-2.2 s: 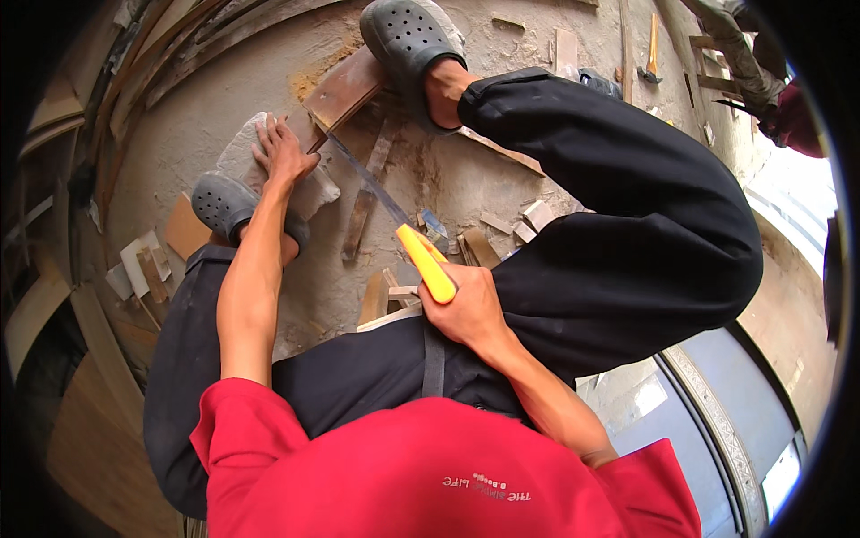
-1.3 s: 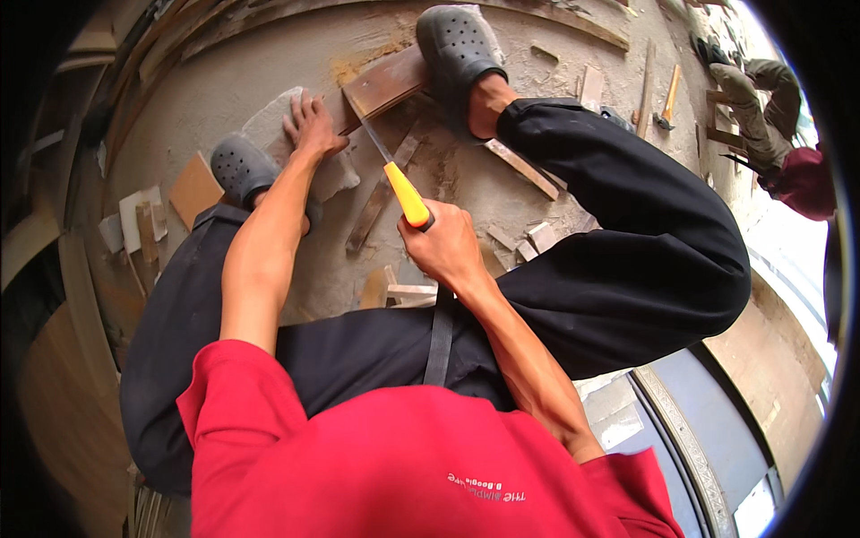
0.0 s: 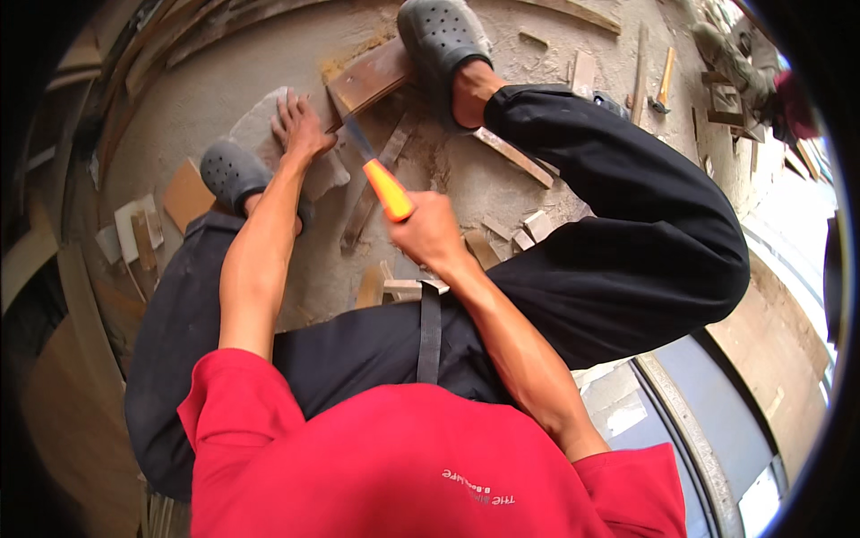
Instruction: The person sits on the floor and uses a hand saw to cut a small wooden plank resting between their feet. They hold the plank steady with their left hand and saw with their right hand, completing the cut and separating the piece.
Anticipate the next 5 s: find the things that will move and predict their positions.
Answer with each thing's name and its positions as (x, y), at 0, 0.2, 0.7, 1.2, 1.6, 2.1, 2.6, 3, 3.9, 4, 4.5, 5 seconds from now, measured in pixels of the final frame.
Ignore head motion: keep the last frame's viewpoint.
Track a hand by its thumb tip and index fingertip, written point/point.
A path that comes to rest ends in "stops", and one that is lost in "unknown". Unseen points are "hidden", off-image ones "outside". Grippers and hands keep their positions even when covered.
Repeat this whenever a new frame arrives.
hand saw with yellow-orange handle: (372, 164) (385, 175) (413, 185) (426, 222) (388, 157) (406, 174) (395, 157) (383, 162) (345, 235) (372, 261) (310, 225) (294, 206)
left hand: (329, 147)/(300, 103) (333, 149)/(301, 106) (337, 139)/(308, 94) (337, 143)/(308, 98) (334, 131)/(303, 87) (334, 122)/(307, 80) (340, 137)/(311, 95) (333, 133)/(304, 92) (299, 147)/(269, 110) (302, 154)/(272, 114) (290, 166)/(262, 126) (286, 160)/(262, 122)
right hand: (394, 229)/(402, 230) (403, 245)/(408, 237) (435, 250)/(441, 248) (435, 275)/(434, 256) (398, 212)/(405, 208) (420, 234)/(430, 227) (410, 210)/(417, 209) (403, 232)/(411, 225) (362, 293)/(377, 293) (392, 327)/(402, 326) (332, 280)/(348, 281) (312, 264)/(331, 268)

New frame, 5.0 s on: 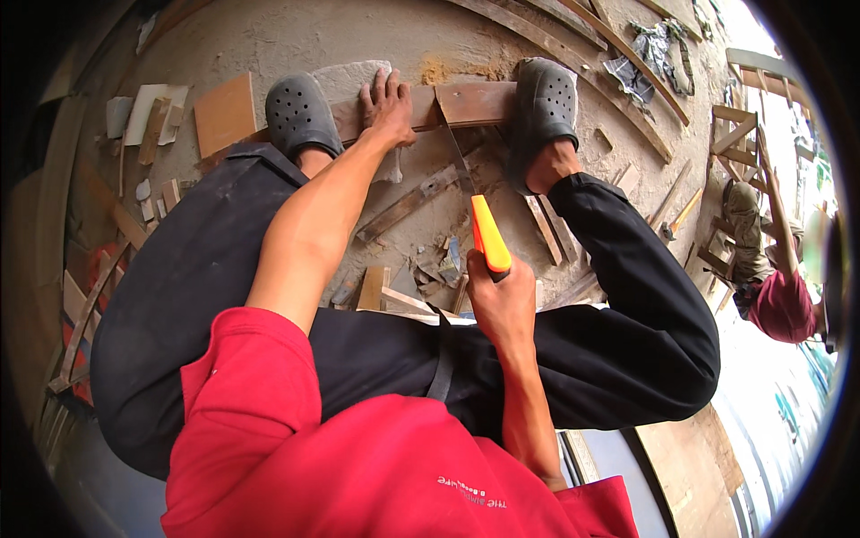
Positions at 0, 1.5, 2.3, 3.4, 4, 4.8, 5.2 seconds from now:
hand saw with yellow-orange handle: (477, 196) (508, 284) (489, 247) (478, 195) (527, 232) (517, 296) (502, 308)
left hand: (405, 133)/(403, 85) (414, 151)/(411, 99) (409, 145)/(407, 95) (414, 135)/(412, 82) (429, 144)/(426, 86) (413, 152)/(409, 97) (412, 155)/(407, 101)
right hand: (474, 256)/(480, 267) (503, 338)/(505, 345) (476, 299)/(481, 305) (472, 243)/(476, 249) (514, 297)/(520, 300) (508, 357)/(511, 360) (495, 367)/(501, 369)

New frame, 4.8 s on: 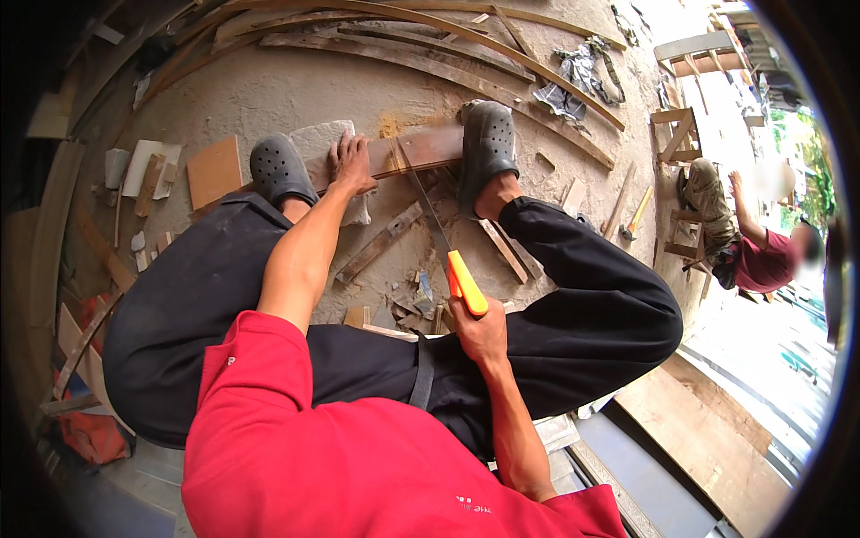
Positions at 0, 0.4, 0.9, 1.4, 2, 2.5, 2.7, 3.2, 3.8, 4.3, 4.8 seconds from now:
hand saw with yellow-orange handle: (450, 250) (441, 264) (405, 210) (401, 194) (440, 210) (436, 224) (427, 218) (440, 208) (431, 182) (436, 207) (534, 251)
left hand: (371, 182)/(364, 139) (370, 185)/(363, 143) (361, 182)/(356, 143) (363, 171)/(360, 132) (377, 173)/(373, 131) (377, 165)/(373, 120) (378, 176)/(374, 133) (375, 172)/(369, 127) (373, 157)/(364, 114) (368, 163)/(358, 119) (402, 177)/(386, 123)
right hand: (453, 300)/(459, 308) (445, 312)/(454, 319) (408, 252)/(416, 261) (401, 232)/(409, 244) (443, 252)/(449, 261) (437, 267)/(443, 276) (430, 252)/(437, 261) (444, 254)/(450, 262) (435, 223)/(442, 231) (442, 250)/(448, 258) (536, 322)/(538, 330)

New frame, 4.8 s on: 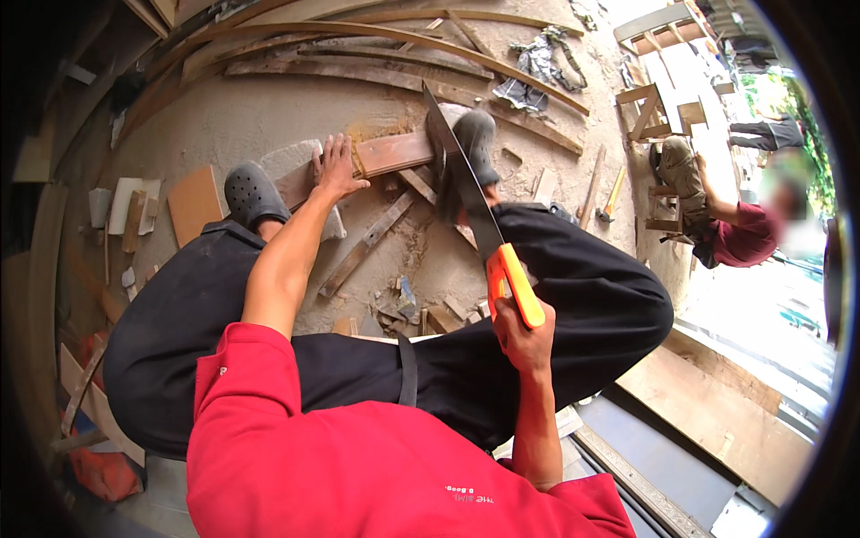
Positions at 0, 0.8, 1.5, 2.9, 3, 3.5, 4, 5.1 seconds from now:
hand saw with yellow-orange handle: (486, 235) (617, 212) (767, 249) (713, 251) (709, 249) (707, 244) (699, 240) (494, 153)
short reddish-brown plank piece: (396, 152) (464, 129) (670, 188) (615, 202) (608, 203) (600, 191) (584, 191) (454, 196)
left hand: (367, 186)/(346, 137) (449, 143)/(457, 93) (693, 289)/(728, 161) (423, 111)/(431, 144) (473, 140)/(475, 169) (551, 197)/(557, 207) (539, 187)/(536, 204) (313, 239)/(313, 237)
right hand: (497, 303)/(501, 311) (607, 242)/(601, 259) (751, 270)/(748, 278) (695, 260)/(694, 270) (689, 257)/(690, 268) (687, 256)/(686, 267) (675, 256)/(677, 271) (482, 186)/(496, 190)

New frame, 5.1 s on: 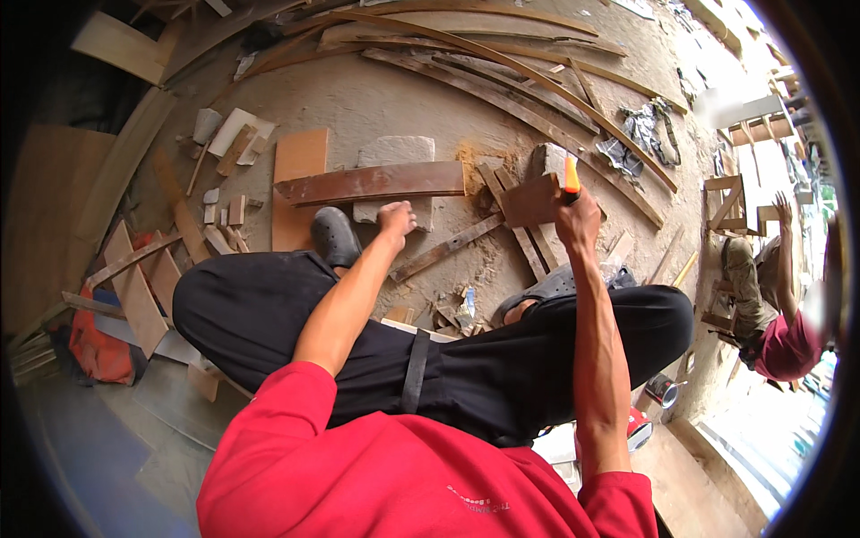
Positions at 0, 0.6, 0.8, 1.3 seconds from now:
hand saw with yellow-orange handle: (570, 164) (526, 208) (535, 212) (633, 212)
short reddish-brown plank piece: (532, 202) (496, 248) (507, 243) (533, 245)
left hand: (408, 204)/(408, 203) (432, 194)/(427, 152) (442, 195)/(445, 153) (512, 233)/(523, 205)
right hand: (556, 186)/(566, 195) (528, 235)/(531, 237) (541, 246)/(545, 243) (615, 237)/(623, 231)

